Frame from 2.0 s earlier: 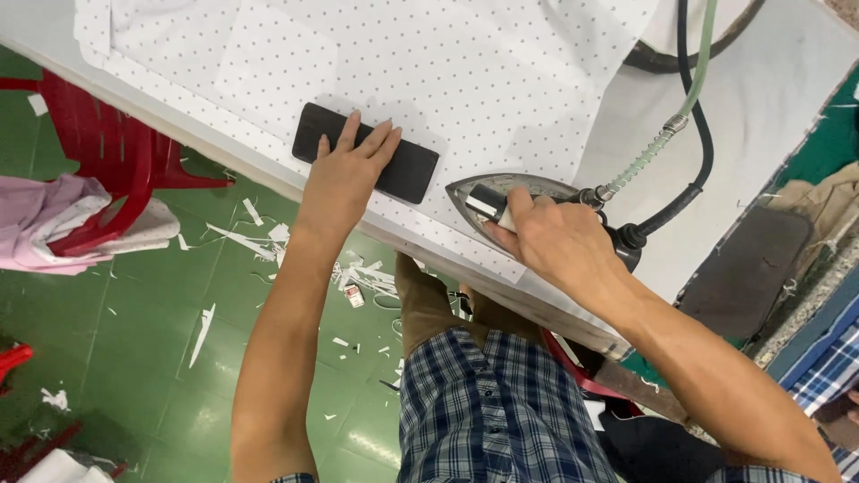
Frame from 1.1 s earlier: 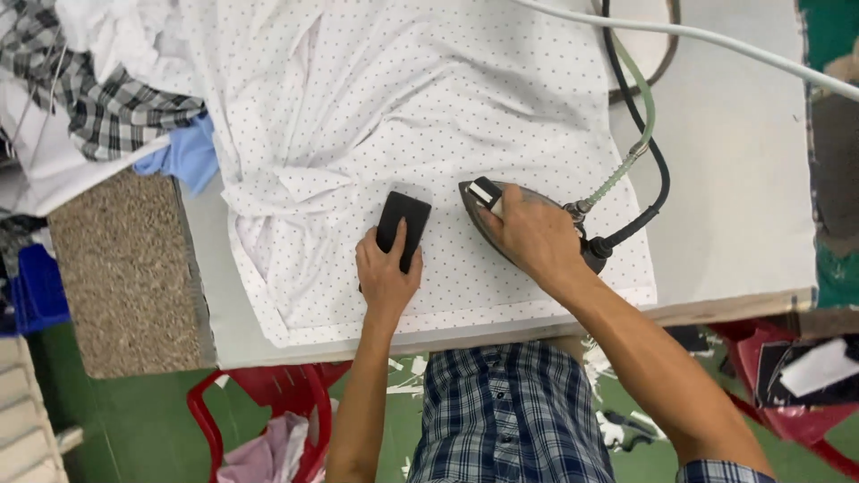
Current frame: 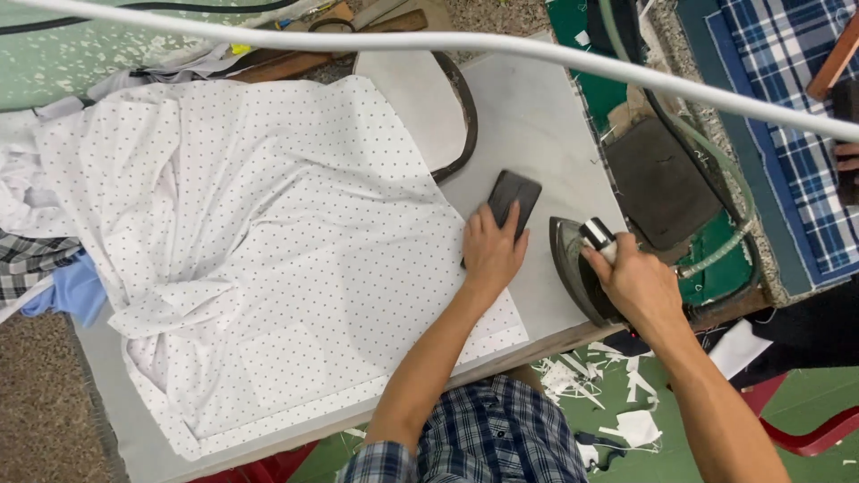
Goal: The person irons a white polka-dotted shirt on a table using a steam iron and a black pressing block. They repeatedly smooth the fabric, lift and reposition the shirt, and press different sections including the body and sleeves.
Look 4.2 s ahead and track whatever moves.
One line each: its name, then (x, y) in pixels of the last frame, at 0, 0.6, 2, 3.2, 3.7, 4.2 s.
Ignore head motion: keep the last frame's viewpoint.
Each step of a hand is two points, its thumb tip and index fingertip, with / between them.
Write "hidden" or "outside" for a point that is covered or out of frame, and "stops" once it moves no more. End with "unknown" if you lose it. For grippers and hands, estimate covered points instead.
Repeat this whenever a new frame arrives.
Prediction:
white polka-dotted shirt: (268, 248) (268, 248) (292, 243) (293, 236) (276, 242) (205, 231)
steam iron: (600, 271) (538, 229) (537, 255) stops
black pressing block: (507, 211) (527, 154) stops
oval white pressing pad with dark rim: (423, 107) (423, 107) (280, 116) outside outside outside
left hand: (527, 230)/(516, 204) (394, 273)/(372, 245) (173, 453)/(141, 459) (196, 421)/(207, 401) (153, 422)/(169, 400) outside
right hand: (584, 256)/(616, 252) (512, 217)/(542, 205) (369, 67)/(375, 30) (296, 408)/(326, 362) (376, 333)/(381, 319) (283, 291)/(321, 247)

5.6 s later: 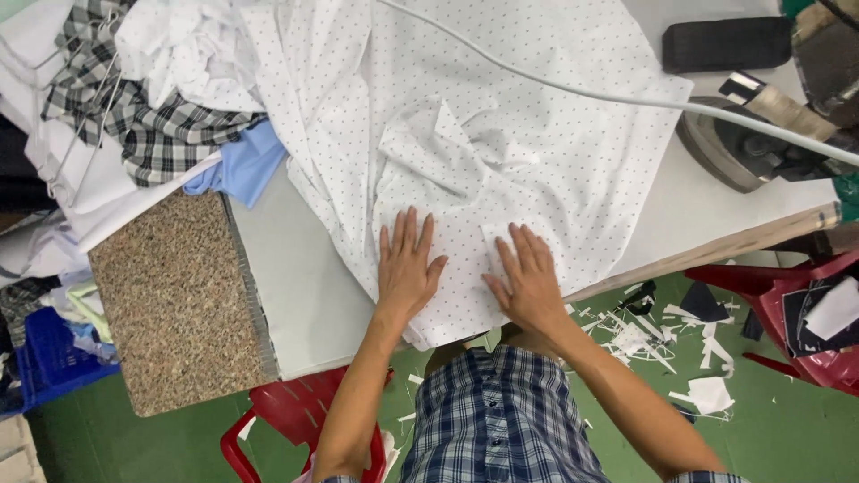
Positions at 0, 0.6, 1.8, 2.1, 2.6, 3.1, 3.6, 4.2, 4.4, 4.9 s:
steam iron: (749, 141) (749, 141) (689, 229) (434, 295) (421, 284) (449, 258) (489, 241) (458, 290) (526, 262) (454, 234)
black pressing block: (726, 44) (749, 15) (294, 318) (281, 285) (281, 282) (289, 280) (295, 287) (323, 343) (371, 479) (400, 446)
left hand: (447, 255)/(432, 216) (554, 249)/(526, 219) (323, 321)/(279, 316) (313, 284)/(273, 271) (313, 283)/(271, 269) (315, 280)/(277, 271) (330, 291)/(290, 292) (354, 351)/(325, 353) (385, 447)/(363, 435) (403, 480)/(405, 423)
right hand: (489, 270)/(500, 235) (680, 51)/outside (690, 219)/(722, 182) (424, 279)/(450, 259) (395, 265)/(427, 263) (415, 254)/(442, 241) (462, 270)/(478, 239) (438, 323)/(447, 293) (501, 280)/(508, 248) (418, 237)/(444, 215)

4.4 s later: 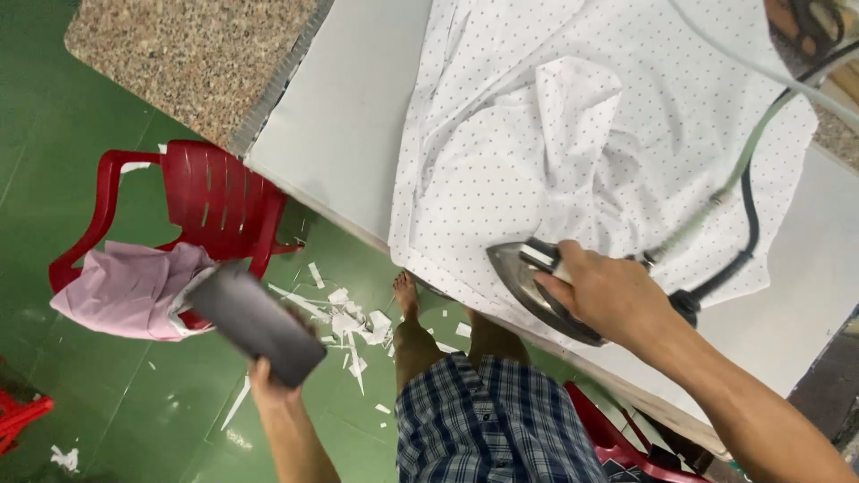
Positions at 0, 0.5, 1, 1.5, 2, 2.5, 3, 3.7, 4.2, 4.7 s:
white polka-dotted shirt: (597, 141) (597, 141) (597, 141) (597, 141) (579, 166) (593, 141) (592, 110) (576, 175) (566, 160) (566, 160)
steam iron: (564, 288) (527, 208) (625, 310) (750, 377) (757, 369) (757, 369) (757, 369) (757, 369) (743, 371) (715, 299)
black pressing block: (258, 325) (310, 323) (423, 257) (503, 163) (317, 100) (317, 100) (317, 100) (317, 100) (317, 100) (327, 90)
left hand: (293, 310)/(278, 282) (288, 352)/(328, 308) (432, 290)/(420, 248) (498, 203)/(504, 154) (390, 162)/(376, 135) (453, 99)/(452, 102) (437, 57)/(432, 59) (482, 198)/(486, 150) (464, 169)/(462, 114) (347, 116)/(314, 66)
right hand: (536, 282)/(561, 264) (505, 178)/(540, 185) (633, 289)/(651, 285) (803, 351)/(806, 375) (512, 324)/(538, 302) (574, 296)/(589, 267) (622, 280)/(622, 253) (535, 317)/(565, 295) (768, 375)/(806, 378) (699, 306)/(729, 281)

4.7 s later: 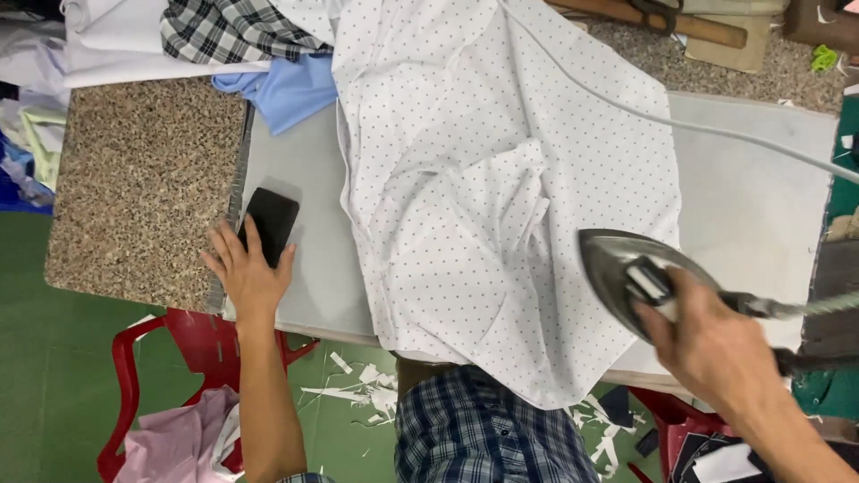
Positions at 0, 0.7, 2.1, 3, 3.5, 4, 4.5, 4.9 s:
white polka-dotted shirt: (503, 188) (503, 188) (499, 204) (574, 123) (493, 153) (489, 156) (485, 198) (491, 182)
steam iron: (658, 288) (501, 272) (748, 316) stops
black pressing block: (266, 231) (273, 231) (765, 229) stops
oval white pressing pad with dark rim: hidden hidden hidden (439, 303) (432, 344) stops
left hand: (291, 244)/(248, 217) (294, 250)/(269, 222) (373, 263)/(349, 250) (446, 131)/(459, 88) (360, 262)/(362, 232) (261, 147)/(259, 132) (287, 258)/(283, 245) (406, 300)/(378, 249)
right hand: (643, 303)/(662, 268) (485, 267)/(509, 253) (602, 373)/(610, 399) (462, 353)/(456, 347) (446, 274)/(466, 261) (680, 296)/(668, 268) (576, 368)/(567, 338) (726, 347)/(802, 332)

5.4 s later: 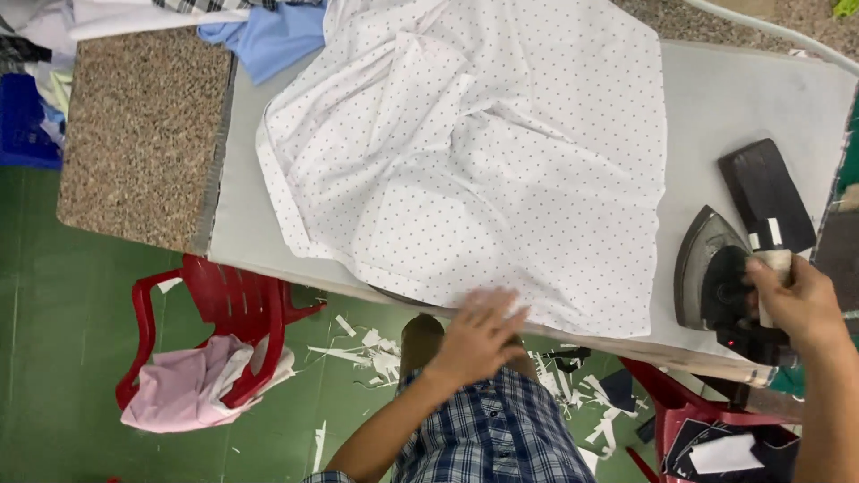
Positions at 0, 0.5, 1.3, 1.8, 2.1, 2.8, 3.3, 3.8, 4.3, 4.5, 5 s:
white polka-dotted shirt: (483, 154) (483, 154) (483, 154) (483, 154) (483, 154) (483, 154) (483, 154) (485, 143) (473, 166) (470, 179) (464, 146)
steam iron: (732, 284) (456, 269) (450, 268) (454, 224) (480, 234) (743, 306) (758, 273) (740, 277) stops
left hand: (520, 348)/(522, 304) (407, 299)/(340, 249) (417, 300)/(328, 260) (418, 244)/(395, 181) (423, 237)/(407, 182) (335, 259)/(299, 223) (293, 258)/(268, 238) (311, 210)/(279, 200) (248, 227)/(254, 219) (264, 258)/(268, 245) (428, 251)/(420, 209)
right hand: (754, 269)/(764, 276) (435, 281)/(452, 252) (417, 277)/(441, 260) (425, 206)/(456, 206) (457, 213)/(485, 220) (753, 260)/(765, 286) (740, 320)/(798, 293) (481, 304)/(498, 280) (545, 368)/(528, 328) (524, 374)/(506, 338) (471, 215)/(488, 194)

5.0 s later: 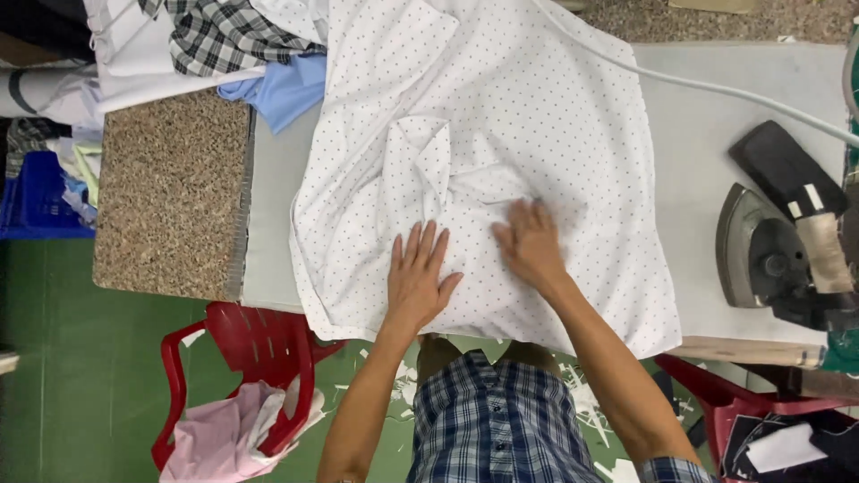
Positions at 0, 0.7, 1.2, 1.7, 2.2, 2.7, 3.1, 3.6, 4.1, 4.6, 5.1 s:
steam iron: (776, 258) (777, 261) (791, 272) (475, 296) (445, 279) (474, 292) (499, 264) (488, 302) (525, 314) (507, 272) (520, 318)
left hand: (460, 278)/(447, 239) (575, 328)/(563, 277) (428, 291)/(387, 259) (413, 314)/(364, 251) (419, 317)/(358, 251) (419, 316)/(366, 249) (416, 317)/(380, 253) stops
right hand: (497, 238)/(509, 216) (793, 305)/(846, 276) (794, 254)/(811, 248) (448, 302)/(464, 268) (410, 293)/(435, 272) (441, 303)/(467, 283) (467, 273)/(493, 252) (459, 311)/(484, 291) (497, 319)/(523, 305) (479, 265)/(505, 252) (498, 345)/(510, 317)

